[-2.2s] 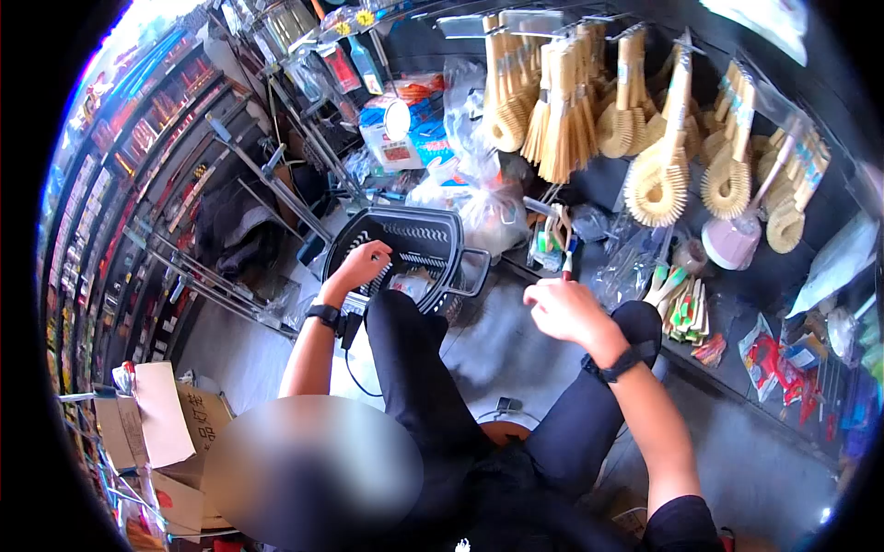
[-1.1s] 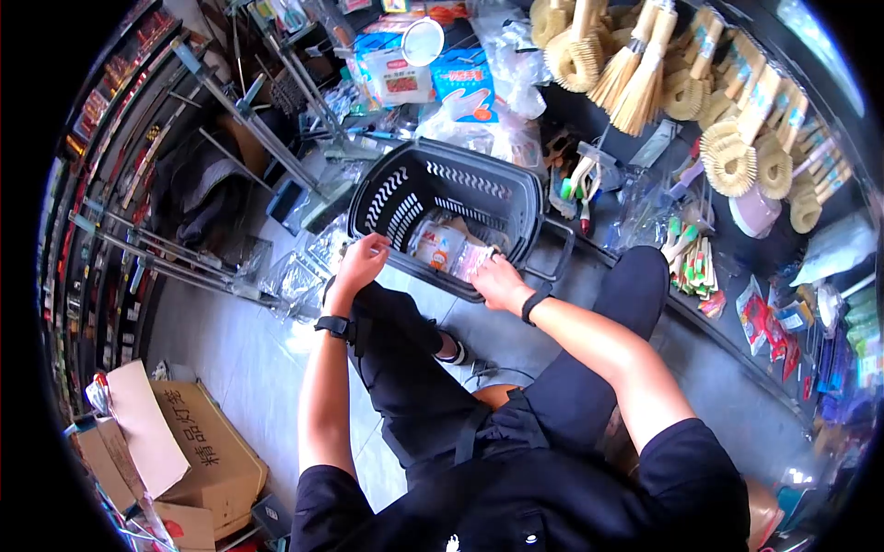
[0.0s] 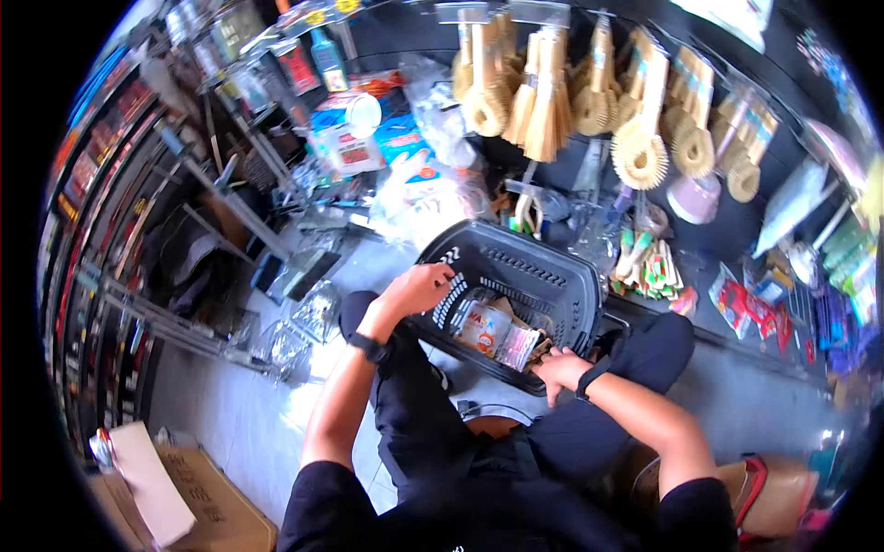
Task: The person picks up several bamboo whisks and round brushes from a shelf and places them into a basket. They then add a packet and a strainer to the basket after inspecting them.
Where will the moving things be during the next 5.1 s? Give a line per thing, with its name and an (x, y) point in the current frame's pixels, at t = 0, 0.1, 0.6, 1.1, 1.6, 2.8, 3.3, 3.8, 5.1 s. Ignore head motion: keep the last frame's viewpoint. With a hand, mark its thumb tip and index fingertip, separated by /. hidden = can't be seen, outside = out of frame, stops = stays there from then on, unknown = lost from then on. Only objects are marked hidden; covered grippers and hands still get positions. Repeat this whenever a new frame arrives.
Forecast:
black plastic shopping basket: (508, 304) (504, 303) (486, 290) stops
bamboo whisk: (547, 97) (547, 97) (547, 97) (551, 99) (557, 91) (505, 247) (496, 255) (495, 260) (500, 328)
left hand: (444, 287)/(450, 276) (459, 292)/(464, 280) (448, 283)/(452, 276) (453, 280)/(458, 275) (479, 255)/(491, 243) (498, 270)/(503, 272) (493, 274)/(499, 273) (490, 283)/(492, 283) (499, 319)/(502, 313)
right hand: (551, 401)/(535, 369) (535, 382)/(530, 350) (533, 114)/(563, 103) (540, 96)/(564, 87) (548, 88)/(561, 82) (495, 261)/(493, 260) (491, 266)/(491, 269) (490, 276)/(491, 276) (497, 276)/(498, 279)

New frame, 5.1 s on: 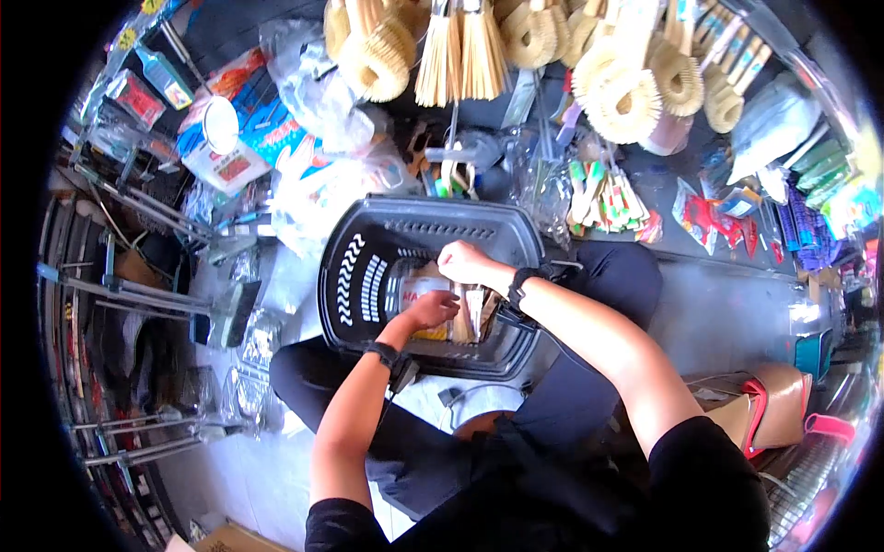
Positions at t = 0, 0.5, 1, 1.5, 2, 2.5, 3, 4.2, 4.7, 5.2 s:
round brush with wooden handle: (623, 91) (623, 91) (624, 85) (631, 99) (536, 216) (440, 247) (429, 242) (434, 264) (439, 253) (452, 295)
left hand: (457, 313)/(458, 302) (447, 293)/(451, 283) (446, 282)/(453, 273) (487, 269)/(498, 255) (529, 275)/(516, 223) (438, 269)/(441, 258) (426, 260)/(432, 245) (429, 262)/(431, 248) (433, 265)/(433, 250) (448, 301)/(444, 290)
right hand: (442, 268)/(444, 269) (625, 79)/(677, 65) (626, 70)/(650, 66) (638, 74)/(659, 77) (534, 179)/(540, 174) (440, 256)/(436, 245) (442, 251)/(437, 244) (444, 259)/(441, 250) (447, 252)/(441, 248) (455, 291)/(455, 289)

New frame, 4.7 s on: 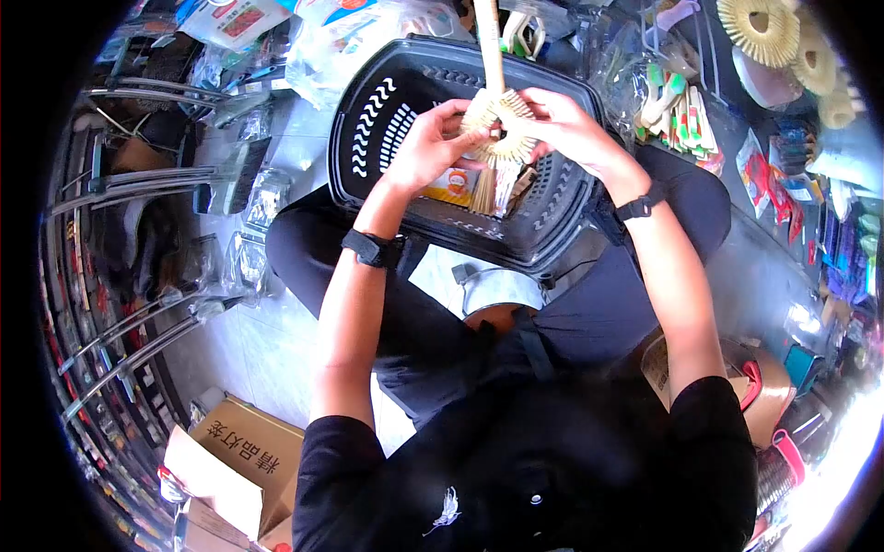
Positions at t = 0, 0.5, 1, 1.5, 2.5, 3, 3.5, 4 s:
round brush with wooden handle: (497, 117) (497, 168) (495, 191) stops
bamboo whisk: hidden hidden hidden hidden hidden outside (469, 77) (480, 76)
left hand: (487, 131)/(489, 112) (491, 175)/(486, 161) (486, 208)/(477, 198) (492, 184)/(486, 172) outside outside (479, 88)/(484, 79) (480, 109)/(483, 88)
right hand: (511, 118)/(501, 112) (501, 164)/(501, 162) (505, 200)/(500, 194) (498, 138)/(500, 132) unknown

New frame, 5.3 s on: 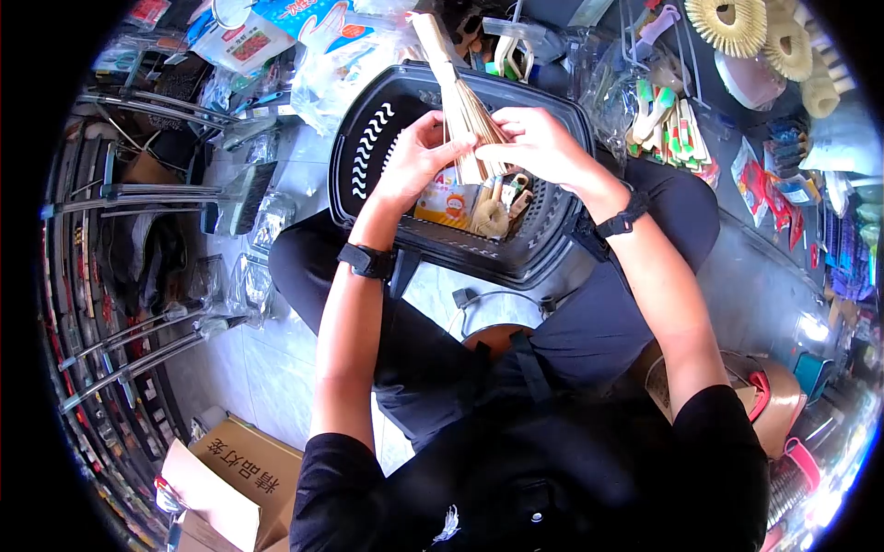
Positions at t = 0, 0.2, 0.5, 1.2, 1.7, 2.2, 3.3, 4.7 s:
bamboo whisk: (461, 103) (463, 105) (462, 108) (460, 103) (466, 97) (464, 104) (454, 112) (495, 200)
left hand: (474, 144)/(470, 127) (477, 144)/(472, 121) (476, 148)/(468, 123) (471, 146)/(465, 123) (480, 144)/(475, 113) (477, 147)/(475, 121) (473, 143)/(476, 129) (490, 208)/(491, 200)
right hand: (482, 154)/(473, 138) (484, 151)/(479, 139) (488, 151)/(484, 144) (487, 144)/(491, 139) (483, 159)/(487, 136) (484, 153)/(486, 145) (484, 148)/(488, 142) (490, 194)/(499, 193)

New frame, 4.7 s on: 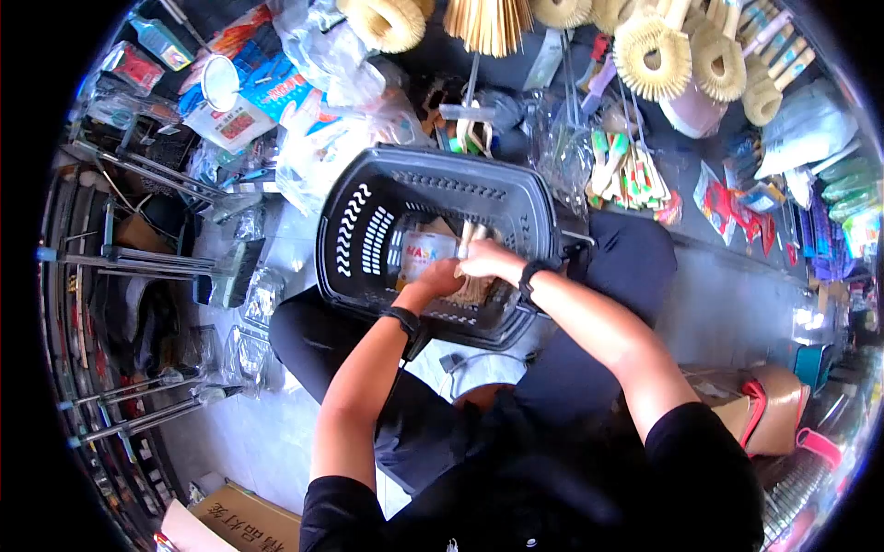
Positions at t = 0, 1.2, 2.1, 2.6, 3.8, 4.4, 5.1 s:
round brush with wooden handle: (384, 19) (414, 13) (406, 5) (396, 16) (432, 168) (444, 208) (444, 210)
left hand: (465, 277)/(465, 269) (432, 204)/(455, 195) (361, 33)/(347, 14) (378, 39)/(363, 8) (409, 186)/(410, 153) (424, 208)/(449, 182) (438, 208)/(441, 199)
right hand: (464, 264)/(472, 262) (368, 21)/(388, 0) (371, 16)/outside (380, 16)/outside (425, 150)/(413, 144) (450, 199)/(440, 183) (443, 198)/(448, 191)

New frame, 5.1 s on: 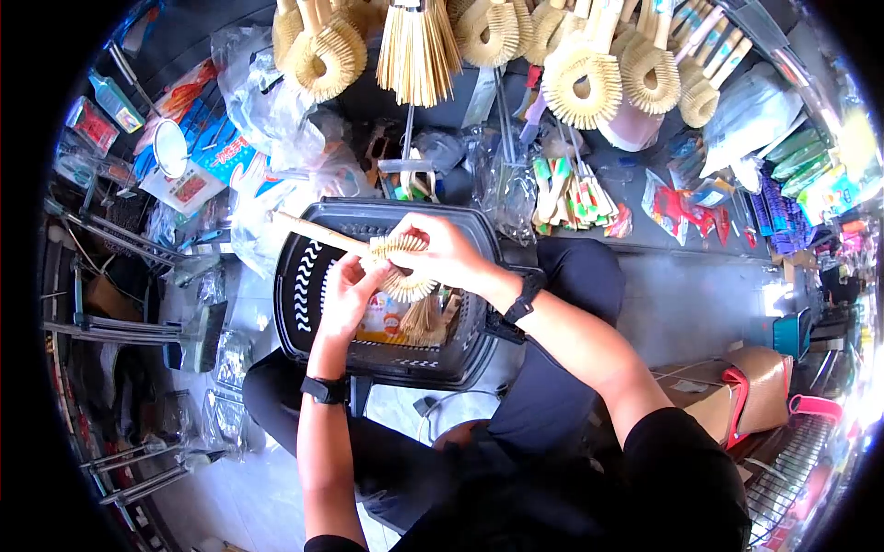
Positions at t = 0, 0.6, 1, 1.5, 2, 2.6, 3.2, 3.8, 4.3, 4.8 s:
round brush with wooden handle: (394, 264) (395, 274) (394, 277) (423, 312) (438, 322) (429, 328) stops
bamboo whisk: (416, 34) (416, 34) (416, 34) (416, 34) (416, 34) (416, 34) (416, 34) (416, 34) (407, 12) (396, 30)
left hand: (387, 265)/(388, 255) (359, 252)/(371, 231) (369, 254)/(378, 235) (431, 310)/(423, 292) (436, 321)/(436, 305) (419, 286)/(424, 274) (406, 293)/(415, 280) (389, 265)/(395, 250) (382, 111)/(361, 66) (395, 89)/(383, 57)
right hand: (389, 255)/(394, 248) (386, 265)/(380, 251) (394, 288)/(393, 276) (428, 323)/(436, 320) (440, 322)/(444, 318) (419, 230)/(424, 230) (415, 164)/(421, 156) (441, 128)/(452, 119) (399, 31)/(427, 20) (376, 50)/(410, 38)

